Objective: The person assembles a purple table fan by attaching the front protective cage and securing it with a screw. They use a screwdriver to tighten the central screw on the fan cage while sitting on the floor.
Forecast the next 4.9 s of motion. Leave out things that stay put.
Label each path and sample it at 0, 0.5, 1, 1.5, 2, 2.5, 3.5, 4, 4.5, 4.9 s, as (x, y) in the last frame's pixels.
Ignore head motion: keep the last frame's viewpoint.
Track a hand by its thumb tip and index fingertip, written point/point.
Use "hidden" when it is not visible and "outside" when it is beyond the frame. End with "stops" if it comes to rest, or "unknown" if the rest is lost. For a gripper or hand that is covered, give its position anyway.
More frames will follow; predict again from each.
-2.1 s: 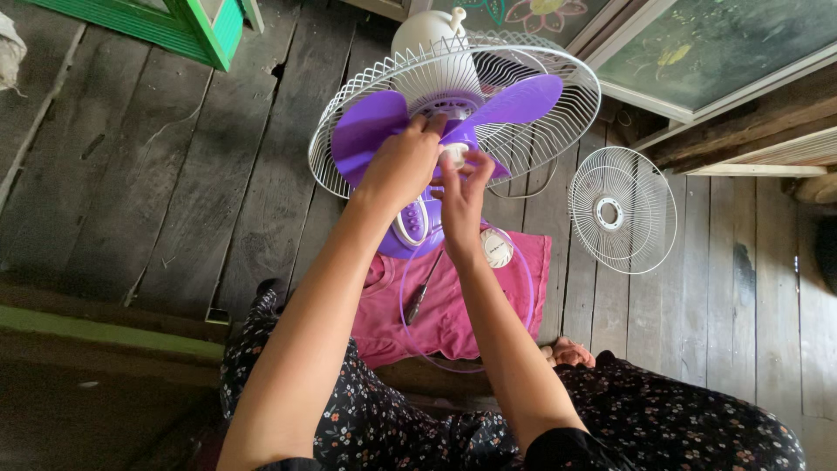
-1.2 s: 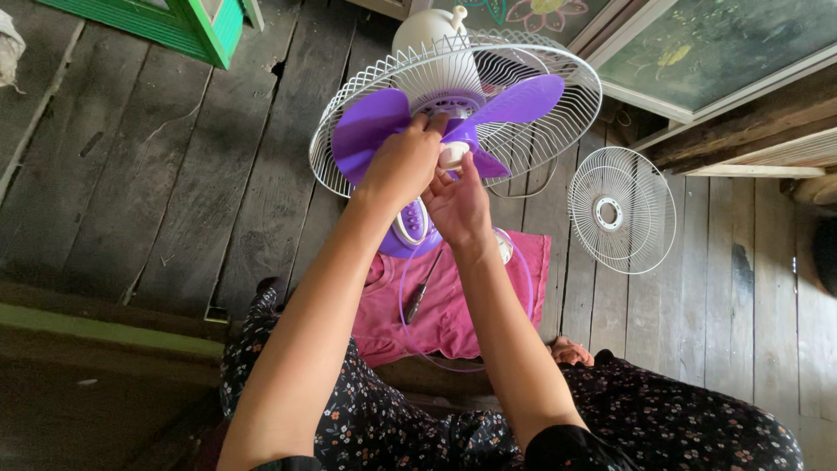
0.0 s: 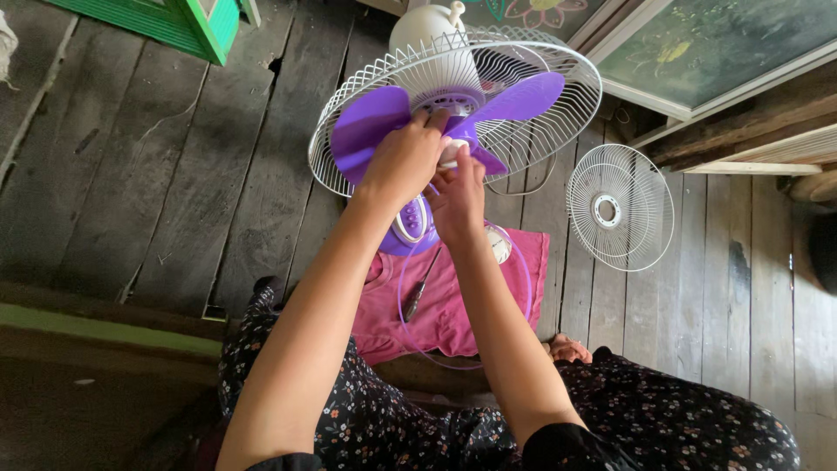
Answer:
purple and white table fan: (438, 127) (441, 129) (439, 128) (439, 128) (438, 124) (434, 125) (435, 136) (424, 136) (423, 143) (423, 143)
purple plastic rim ring: (466, 294) (466, 294) (466, 294) (466, 294) (466, 294) (466, 294) (466, 294) (468, 299) (451, 293) (436, 293)
left hand: (445, 138)/(439, 119) (448, 141)/(444, 115) (444, 140)/(438, 118) (443, 140)/(436, 119) (438, 143)/(435, 106) (429, 148)/(423, 111) (433, 151)/(431, 128) (423, 200)/(412, 165) (426, 281)/(428, 272) (389, 301)/(388, 286)
right hand: (469, 151)/(455, 155) (460, 148)/(466, 156) (447, 151)/(465, 155) (444, 153)/(460, 155) (444, 178)/(466, 166) (457, 159)/(460, 158) (462, 218)/(461, 216) (528, 277)/(526, 275) (501, 307)/(505, 301) (498, 306)/(501, 299)

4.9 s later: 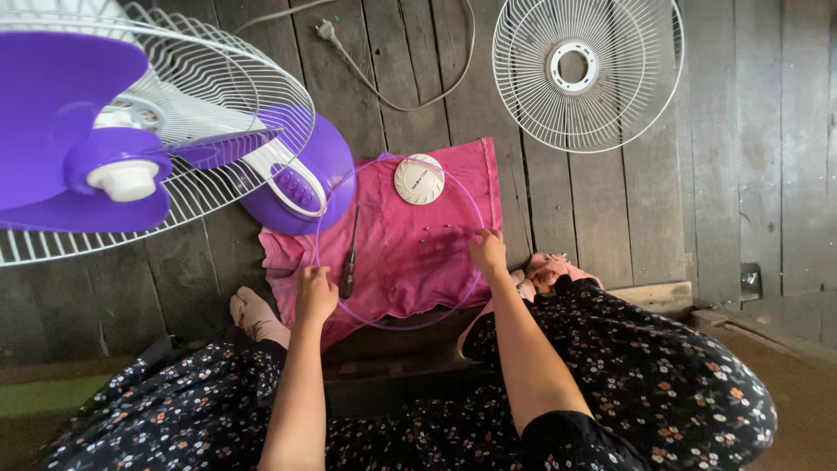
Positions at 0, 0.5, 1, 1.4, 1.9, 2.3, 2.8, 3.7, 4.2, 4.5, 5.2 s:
purple plastic rim ring: (400, 243) (400, 249) (411, 249) (417, 262) (340, 291) (174, 324) (196, 303) (202, 300) stops
left hand: (331, 282)/(327, 264) (332, 264)/(307, 244) (326, 268)/(323, 255) (319, 268)/(313, 255) (233, 312)/(229, 283) (188, 341)/(188, 321) (238, 317)/(225, 304) (242, 310)/(232, 299) (243, 307)/(239, 299) stops
right hand: (470, 239)/(475, 228) (474, 237)/(483, 227) (502, 213)/(499, 209) (511, 216)/(502, 213) (448, 221)/(443, 220) (385, 232)/(358, 211) (338, 229)/(321, 210) (335, 206)/(341, 200) (330, 212)/(333, 193) (326, 212)/(331, 194) (321, 187)/(309, 172)

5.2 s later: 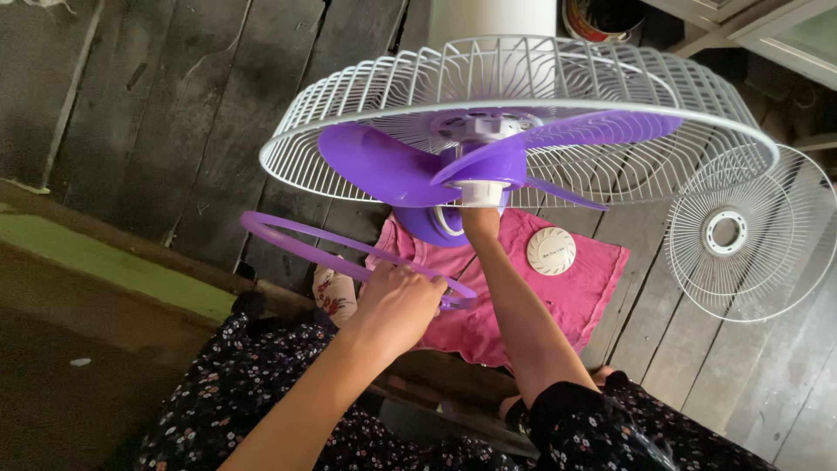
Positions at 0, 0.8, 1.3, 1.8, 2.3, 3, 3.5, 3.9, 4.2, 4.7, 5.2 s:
purple plastic rim ring: (358, 260) (351, 260) (409, 301) (473, 300) (552, 242) (522, 203) (507, 183) (505, 157) (502, 135) (501, 103) (513, 97)
left hand: (433, 302)/(435, 288) (441, 300)/(435, 285) (468, 335)/(464, 306) (437, 309)/(431, 254) (289, 230)/(277, 208) (267, 167)/(240, 155) (273, 163)/(250, 149) (275, 144)/(249, 128) (289, 133)/(276, 124) (334, 150)/(325, 139) (357, 159)/(348, 150)
right hand: (461, 198)/(459, 180) (465, 225)/(457, 232) (518, 293)/(522, 271) (636, 299)/(628, 292) (784, 262)/(771, 256) (755, 215)/(766, 196) (707, 208)/(711, 202) (678, 216)/(692, 207) (654, 214)/(669, 201) (601, 205)/(613, 192) (539, 203)/(546, 196)

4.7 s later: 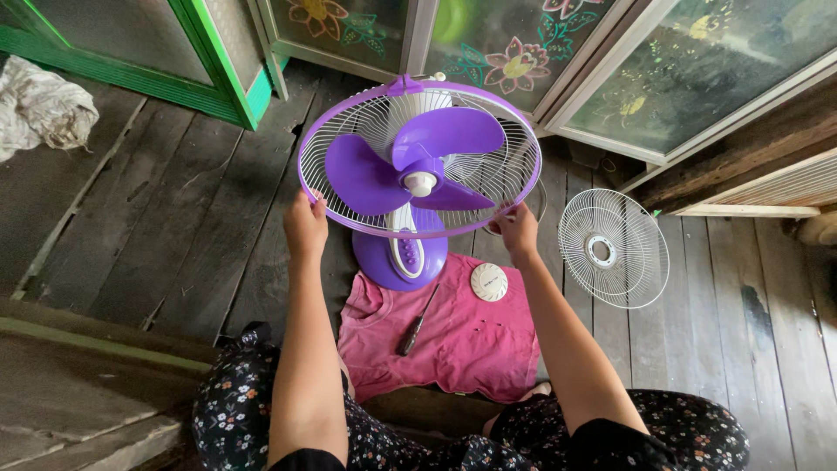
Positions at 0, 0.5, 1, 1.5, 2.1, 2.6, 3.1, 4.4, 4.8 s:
purple plastic rim ring: (420, 158) (427, 161) (436, 163) (440, 161) (436, 160) (422, 158) (429, 159) stops
left hand: (322, 197)/(316, 191) (336, 206)/(329, 202) (336, 207)/(332, 204) (345, 216)/(336, 206) (343, 215)/(335, 209) (305, 170)/(301, 159) (331, 127)/(329, 116) (330, 134)/(330, 126) (332, 136)/(332, 125)
right hand: (496, 214)/(501, 206) (462, 231)/(465, 225) (423, 242)/(427, 233) (419, 237)/(424, 229) (432, 239)/(436, 230) (498, 207)/(508, 205) (531, 147)/(538, 134) (530, 147)/(539, 139) (542, 163)/(544, 155)

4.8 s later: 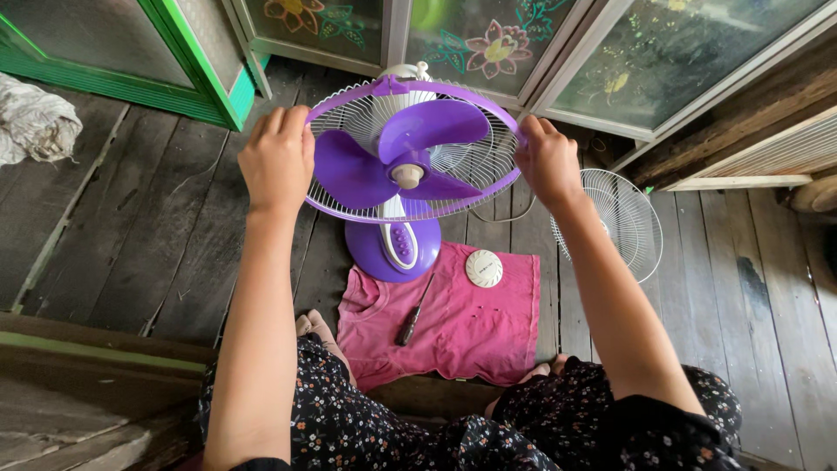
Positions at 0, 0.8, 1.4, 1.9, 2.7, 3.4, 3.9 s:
purple plastic rim ring: (411, 150) (412, 152) (411, 152) (397, 146) (386, 148) stops
left hand: (308, 128)/(307, 117) (307, 128)/(305, 118) (307, 127)/(305, 116) (297, 179)/(288, 168) (405, 227)/(389, 213) (414, 221)/(399, 217) (351, 211)/(328, 205)
right hand: (524, 144)/(525, 136) (519, 167)/(529, 165) (506, 181)/(516, 171) (485, 199)/(494, 189) (468, 215)/(476, 204) (464, 219)/(476, 207) (478, 207)/(492, 194)

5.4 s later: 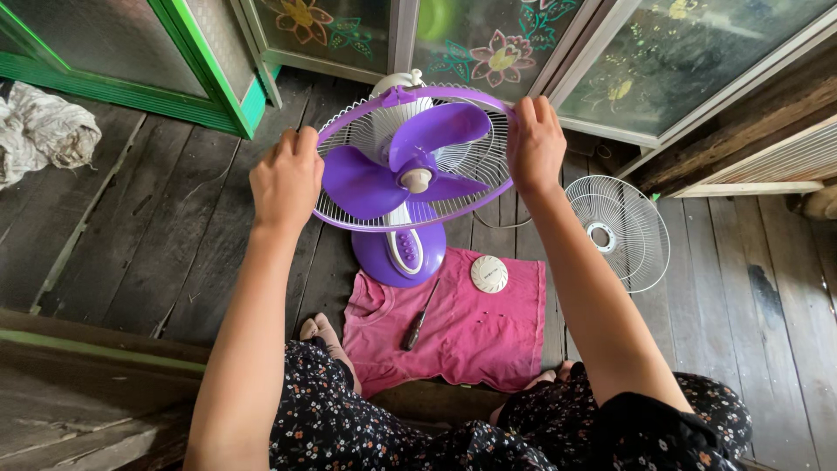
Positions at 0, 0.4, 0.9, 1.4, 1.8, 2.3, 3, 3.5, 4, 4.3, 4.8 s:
purple plastic rim ring: (413, 158) (410, 157) (394, 162) stops
white wire front fan cage: (609, 235) (609, 235) (609, 235) (609, 235) (609, 235) (607, 227) (534, 278) (482, 329) (456, 326) (447, 315) (439, 312)
left hand: (317, 155)/(307, 146) (315, 158)/(303, 142) (436, 235)/(443, 218) (465, 309)/(468, 301) (447, 316)/(450, 308) (435, 313)/(436, 307) (433, 297)/(430, 297) (398, 305)/(397, 307) (371, 308)/(379, 311) (363, 308)/(371, 312) (354, 311)/(363, 318)
right hand: (510, 113)/(517, 114) (519, 201)/(528, 175) (527, 294)/(526, 285) (540, 303)/(538, 303) (588, 276)/(576, 280) (589, 277)/(587, 279) (607, 279)/(597, 278) (536, 266)/(527, 266) (524, 292)/(517, 290) (495, 322)/(496, 290) (483, 288)/(468, 271)

